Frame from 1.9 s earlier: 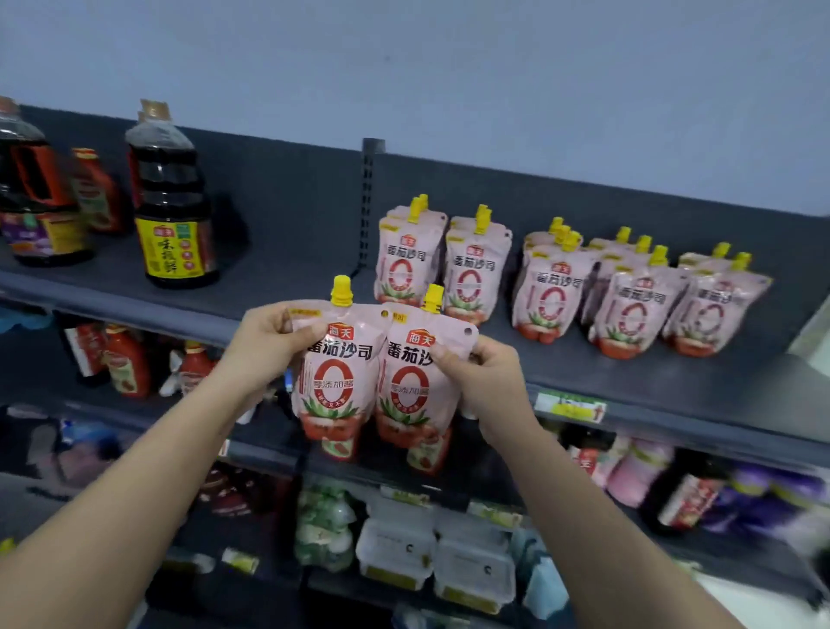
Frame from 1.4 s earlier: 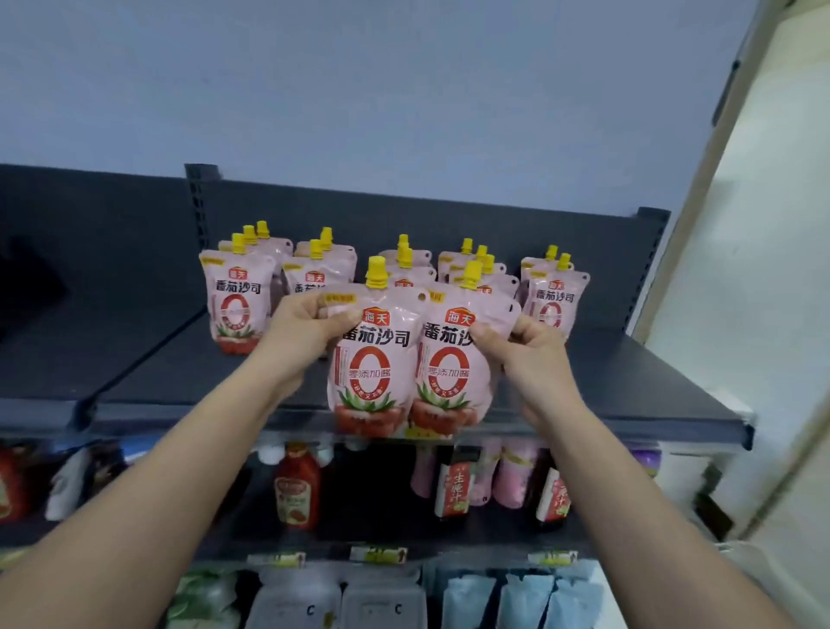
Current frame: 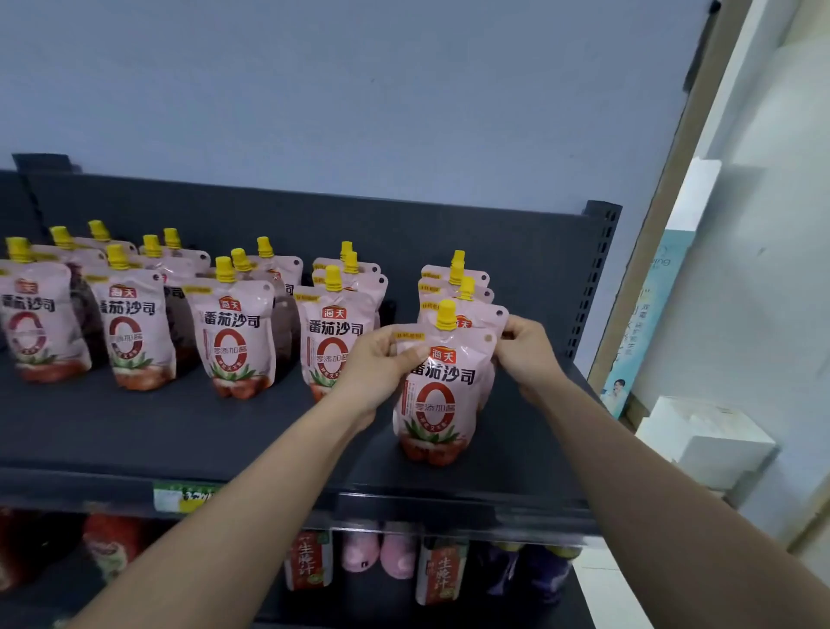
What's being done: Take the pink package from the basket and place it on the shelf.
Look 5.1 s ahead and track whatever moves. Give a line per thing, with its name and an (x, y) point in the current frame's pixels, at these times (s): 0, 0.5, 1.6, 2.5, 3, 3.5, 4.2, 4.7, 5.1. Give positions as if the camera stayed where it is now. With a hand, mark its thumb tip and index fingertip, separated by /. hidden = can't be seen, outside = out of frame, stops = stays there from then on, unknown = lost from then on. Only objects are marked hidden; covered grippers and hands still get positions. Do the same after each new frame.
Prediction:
pink ketchup pouch with yellow cap: (477, 344) (474, 325) (454, 324) stops
left hand: (426, 351)/(431, 333) (437, 366)/(444, 333) (386, 363)/(378, 309) outside unknown
right hand: (473, 337)/(470, 330) (482, 341)/(471, 330) (508, 249)/(500, 239) outside outside outside outside outside outside

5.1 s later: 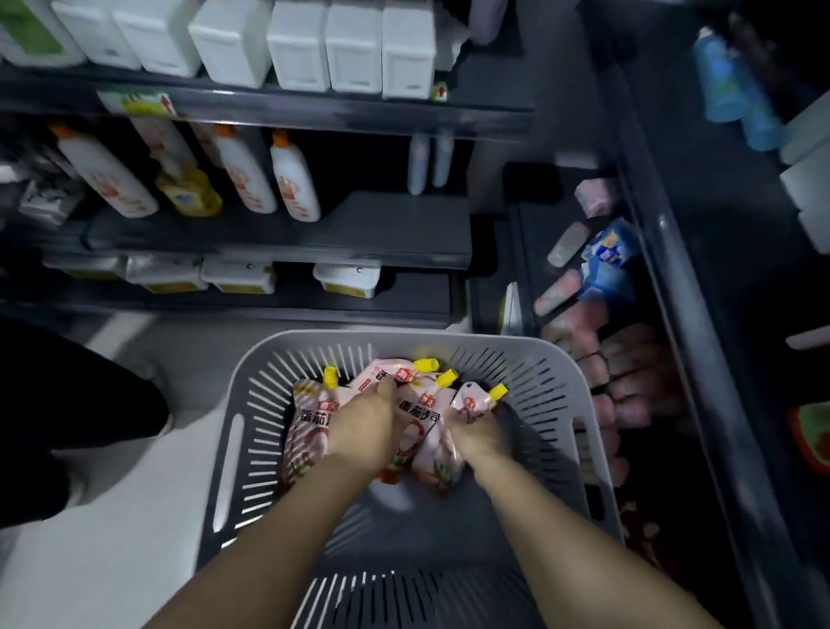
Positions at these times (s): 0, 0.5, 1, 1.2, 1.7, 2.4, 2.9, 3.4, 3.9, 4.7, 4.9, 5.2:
pink ketchup pouch with yellow cap: (414, 425) (397, 436) (403, 451) (437, 463) outside hidden hidden hidden hidden hidden hidden hidden
pink ketchup pouch with yellow cap: (450, 438) (431, 457) (473, 460) (515, 484) outside hidden hidden hidden hidden hidden hidden hidden
left hand: (400, 410)/(391, 388) (390, 411)/(394, 391) (389, 414)/(400, 409) (430, 414)/(443, 411) outside unknown
right hand: (449, 404)/(467, 420) (437, 413)/(434, 425) (482, 439)/(484, 431) (536, 456)/(541, 460) outside unknown

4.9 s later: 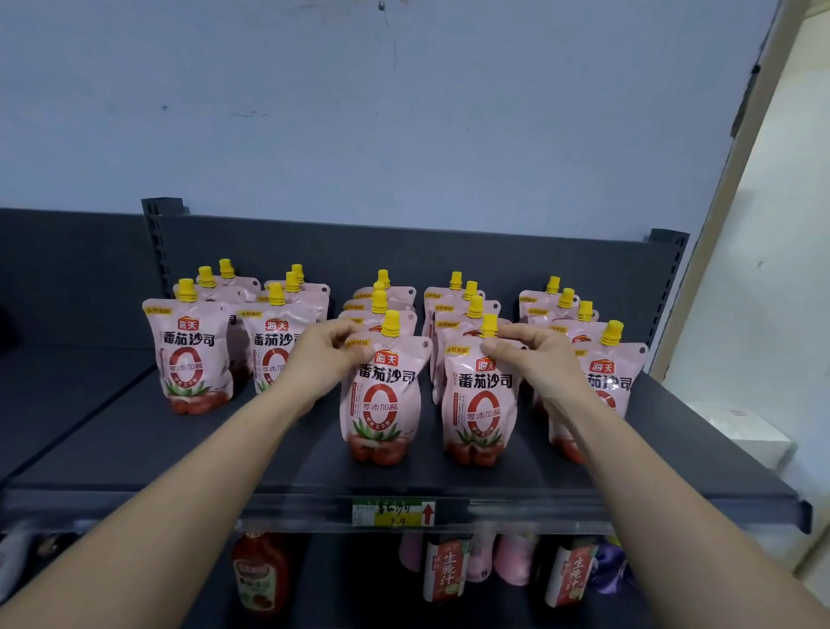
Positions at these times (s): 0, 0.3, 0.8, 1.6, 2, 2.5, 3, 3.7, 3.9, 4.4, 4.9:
pink ketchup pouch with yellow cap: (383, 397) (381, 396) (379, 395) (359, 350) (349, 343) (332, 340) (328, 345) (368, 393) (368, 392) (367, 389) (355, 403)
left hand: (373, 350)/(377, 337) (374, 348)/(378, 343) (373, 348)/(378, 331) (322, 305)/(331, 299) (346, 327)/(349, 326) (331, 320)/(336, 324) (322, 323)/(324, 324) (357, 388)/(361, 355) (356, 387)/(360, 360) (354, 381)/(356, 356) (301, 382)/(300, 344)
right hand: (485, 343)/(486, 330) (482, 340)/(483, 326) (477, 338)/(488, 319) (379, 354)/(400, 311) (363, 339)/(361, 346) (332, 377)/(350, 307) (355, 388)/(352, 309) (397, 346)/(394, 331) (397, 339)/(387, 333) (393, 330)/(388, 318) (345, 338)/(344, 286)

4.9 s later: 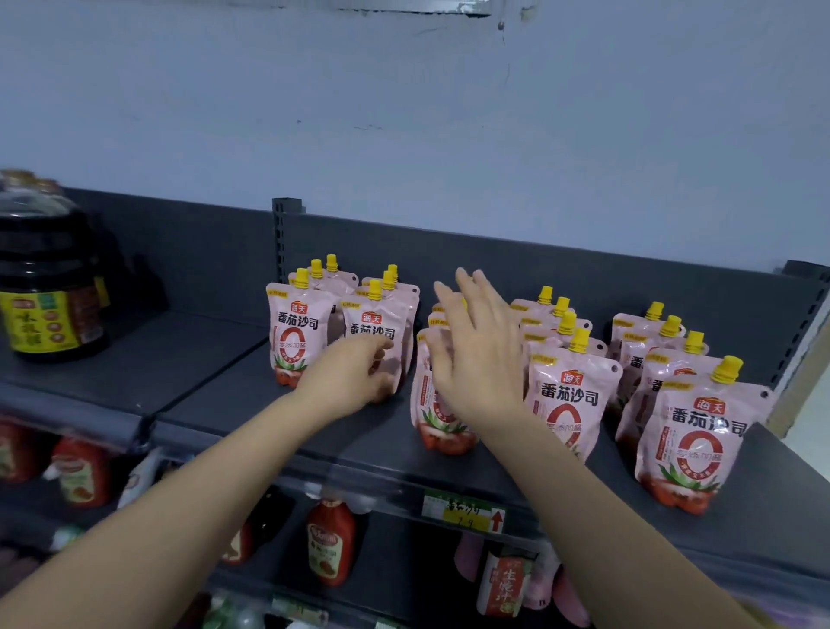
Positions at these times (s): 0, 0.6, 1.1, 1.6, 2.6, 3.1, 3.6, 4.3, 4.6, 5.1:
left hand: (390, 372)/(392, 337) (24, 521)/(30, 476) outside outside outside outside outside outside outside outside
right hand: (437, 336)/(443, 287) (150, 496)/(147, 426) outside outside outside outside outside outside outside (38, 360)/(38, 377)

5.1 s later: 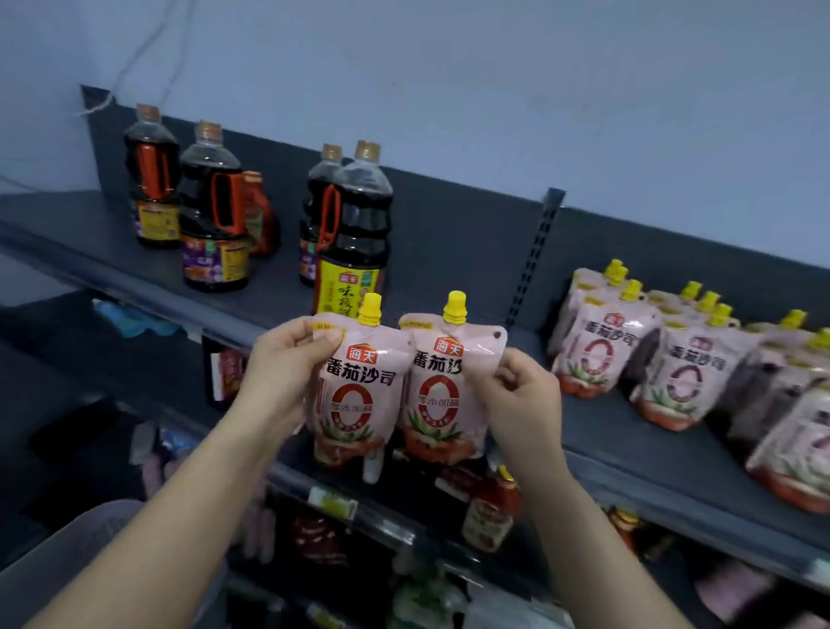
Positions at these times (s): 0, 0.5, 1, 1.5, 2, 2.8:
pink ketchup pouch with yellow cap: (355, 389) (584, 371) (624, 371) (625, 369) (618, 369) (617, 367)
pink ketchup pouch with yellow cap: (442, 388) (701, 399) (712, 400) (714, 400) (709, 401) (717, 399)
left hand: (340, 335)/(350, 330) (561, 322)/(574, 318) (614, 330)/(625, 325) (632, 335)/(633, 310) (637, 329)/(638, 323) (637, 329)/(620, 322)
right hand: (470, 358)/(470, 375) (728, 367)/(727, 381) (738, 383)/(742, 376) (735, 368)/(770, 340) (736, 348)/(734, 347) (725, 341)/(738, 360)

